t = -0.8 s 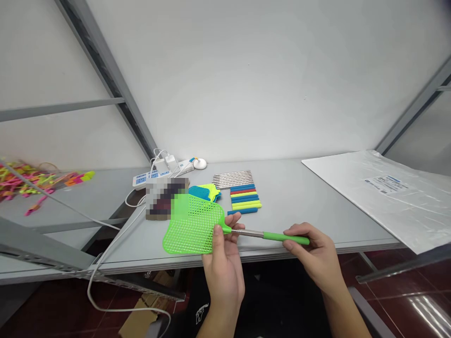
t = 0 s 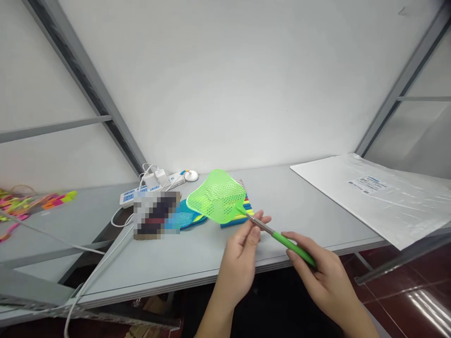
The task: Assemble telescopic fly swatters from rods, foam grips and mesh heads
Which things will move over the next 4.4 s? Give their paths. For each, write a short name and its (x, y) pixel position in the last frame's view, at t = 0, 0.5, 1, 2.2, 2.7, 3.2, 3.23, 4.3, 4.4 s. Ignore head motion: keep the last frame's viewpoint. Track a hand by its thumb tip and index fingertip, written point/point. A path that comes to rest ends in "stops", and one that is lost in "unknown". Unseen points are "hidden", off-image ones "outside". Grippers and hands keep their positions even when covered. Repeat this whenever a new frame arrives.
green telescopic fly swatter: (255, 221) (286, 191) (281, 190) (290, 185) (289, 189) stops
blue foam grip: (234, 223) (234, 223) (238, 221) (245, 230) (245, 230) (241, 233) (240, 234) (176, 226) (180, 224)
left hand: (257, 229)/(263, 216) (234, 230)/(237, 222) (235, 234)/(237, 225) (237, 237)/(238, 228) (237, 238)/(238, 231) (236, 238)/(239, 231) (236, 238)/(239, 230) (214, 235)/(215, 225) (216, 236)/(216, 224)
right hand: (290, 255)/(283, 236) (302, 205)/(301, 201) (298, 205)/(300, 207) (299, 202)/(296, 209) (294, 204)/(296, 202) (296, 205)/(298, 199) (296, 205)/(299, 197) (208, 189)/(208, 191) (209, 189)/(208, 191)

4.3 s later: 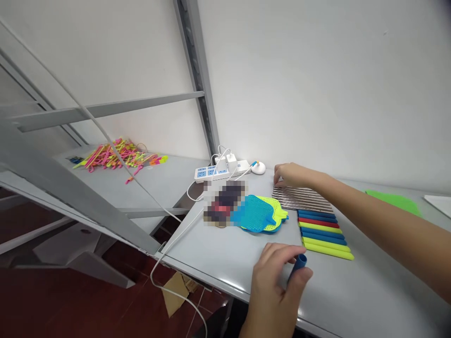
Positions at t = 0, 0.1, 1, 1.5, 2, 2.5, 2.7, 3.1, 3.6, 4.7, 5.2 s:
blue foam grip: (297, 268) (298, 268) (291, 248) (318, 287) (378, 298) (420, 290) (410, 293) (372, 287) (189, 266) (260, 270) (352, 297)
telescopic metal rod: (300, 186) (297, 186) (378, 177) (445, 287) (450, 302) outside (394, 284) (283, 253) (202, 230) (289, 249) (385, 286)
blue mesh swatter head: (252, 213) (252, 213) (252, 213) (252, 213) (252, 213) (252, 213) (252, 213) (252, 213) (249, 214) (375, 238) outside
left hand: (306, 268)/(307, 253) (307, 269)/(308, 251) (293, 249)/(297, 244) (338, 290)/(339, 283) (384, 304)/(389, 288) (341, 221)/(387, 234) (346, 228)/(408, 262) (381, 270)/(385, 277) (211, 260)/(214, 246) (277, 266)/(282, 255) (372, 308)/(373, 290)
right hand: (278, 186)/(276, 187) (278, 186)/(276, 187) (404, 117)/(405, 117) outside outside outside outside outside (253, 233)/(256, 206) unknown

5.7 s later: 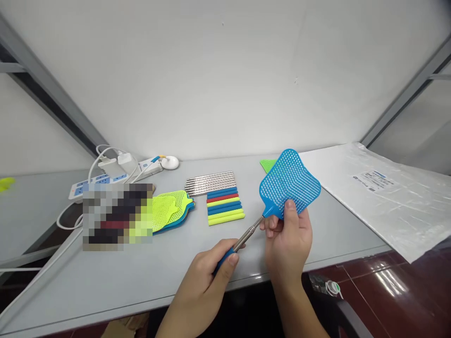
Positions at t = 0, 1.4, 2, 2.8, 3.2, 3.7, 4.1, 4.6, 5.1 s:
blue foam grip: (223, 259) (227, 275) (167, 270) (186, 265) (163, 254) (143, 265) (60, 274) (102, 255) (96, 270)
telescopic metal rod: (247, 236) (251, 251) (229, 235) (235, 232) (233, 232) (249, 234) (237, 234) (246, 232) (261, 217)
blue mesh swatter head: (290, 184) (309, 196) (287, 207) (290, 203) (329, 205) (360, 206) (398, 194) (423, 188) (407, 161)
left hand: (238, 256)/(246, 244) (231, 286)/(244, 249) (115, 258)/(149, 283) (145, 255)/(161, 290) (130, 238)/(128, 276) (179, 227)/(177, 262) (110, 237)/(97, 271) (141, 230)/(130, 258) (154, 227)/(154, 259)
right hand: (291, 200)/(282, 206) (268, 224)/(265, 248) (253, 213)/(244, 239) (257, 213)/(219, 217) (291, 207)/(264, 206) (256, 216)/(238, 236) (334, 201)/(317, 218) (270, 216)/(258, 231) (255, 211)/(245, 231)

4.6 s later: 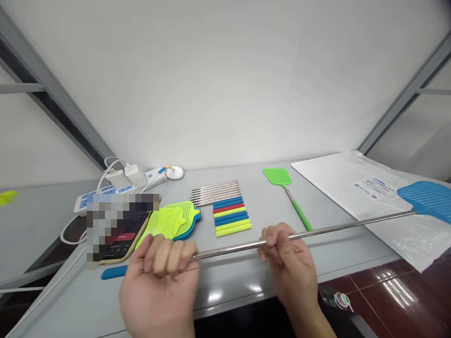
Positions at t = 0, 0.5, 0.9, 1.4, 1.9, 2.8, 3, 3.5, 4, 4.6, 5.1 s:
blue foam grip: (118, 271) (116, 288) (56, 297) (127, 274) (125, 267) (38, 310) (9, 326) (120, 285) (150, 274) (159, 282) (123, 289)
telescopic metal rod: (259, 244) (276, 229) (263, 238) (289, 230) (284, 231) (251, 242) (250, 243) (273, 240) (279, 239) (269, 246) (250, 256)
blue mesh swatter head: (430, 201) (411, 176) (399, 189) (425, 185) (426, 186) (427, 187) (423, 188) (399, 202) (394, 207) (357, 216) (367, 229)
left hand: (154, 244)/(145, 274) (169, 241)/(170, 274) (128, 246)/(125, 280) (163, 238)/(161, 268) (155, 235)/(151, 263) (88, 279)/(77, 304) (64, 288)/(59, 318) (146, 251)/(154, 276) (116, 262)/(110, 286) (127, 265)/(124, 291) (101, 271)/(96, 295)
right hand: (282, 228)/(271, 243) (268, 223)/(259, 244) (302, 217)/(294, 232) (342, 205)/(333, 214) (301, 220)/(288, 232) (332, 208)/(318, 217) (324, 211)/(308, 223) (276, 230)/(257, 239) (328, 210)/(312, 223) (291, 219)/(270, 222) (349, 227)/(319, 212)

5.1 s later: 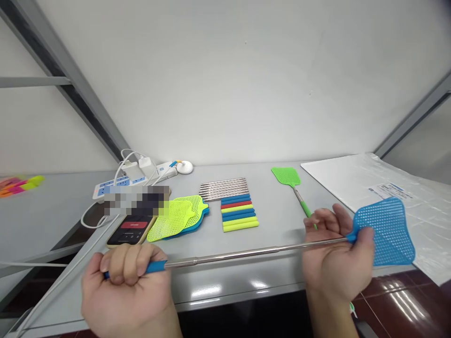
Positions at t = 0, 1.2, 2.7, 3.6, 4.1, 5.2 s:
green telescopic fly swatter: (296, 191) (296, 191) (297, 192) (298, 193) (297, 193) (287, 186)
blue foam grip: (138, 270) (193, 263) (300, 218) (298, 210) (304, 216) hidden
telescopic metal rod: (257, 251) (276, 250) (285, 197) (288, 194) (291, 197) hidden
blue mesh swatter head: (384, 232) (379, 237) (275, 176) (269, 176) (272, 177) (268, 178)
left hand: (119, 253)/(114, 274) (166, 232)/(175, 241) (290, 242)/(298, 238) (313, 232)/(308, 210) (316, 243)/(316, 221) (237, 249)/(234, 247)
right hand: (364, 230)/(331, 212) (348, 230)/(317, 214) (308, 212)/(305, 202) (310, 214)/(305, 209) (312, 212)/(309, 208) (201, 184)/(203, 187)

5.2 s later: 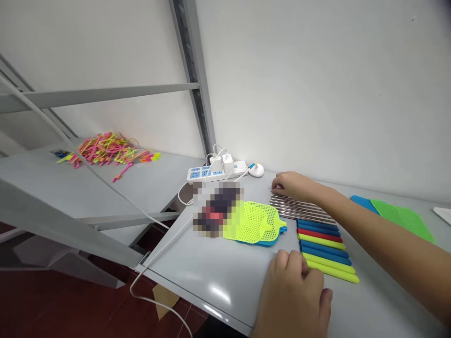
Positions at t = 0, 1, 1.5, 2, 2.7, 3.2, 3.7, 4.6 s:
neon yellow foam grip: (333, 272) (334, 282) (328, 301) (339, 301) (356, 307) (384, 330) outside (232, 301)
telescopic metal rod: (296, 195) hidden hidden outside hidden hidden outside (251, 262)
left hand: (326, 295)/(320, 288) (316, 293)/(319, 285) (335, 309)/(334, 297) (344, 302)/(351, 297) (368, 314)/(374, 326) outside (313, 272)/(366, 304) (246, 306)/(244, 286)

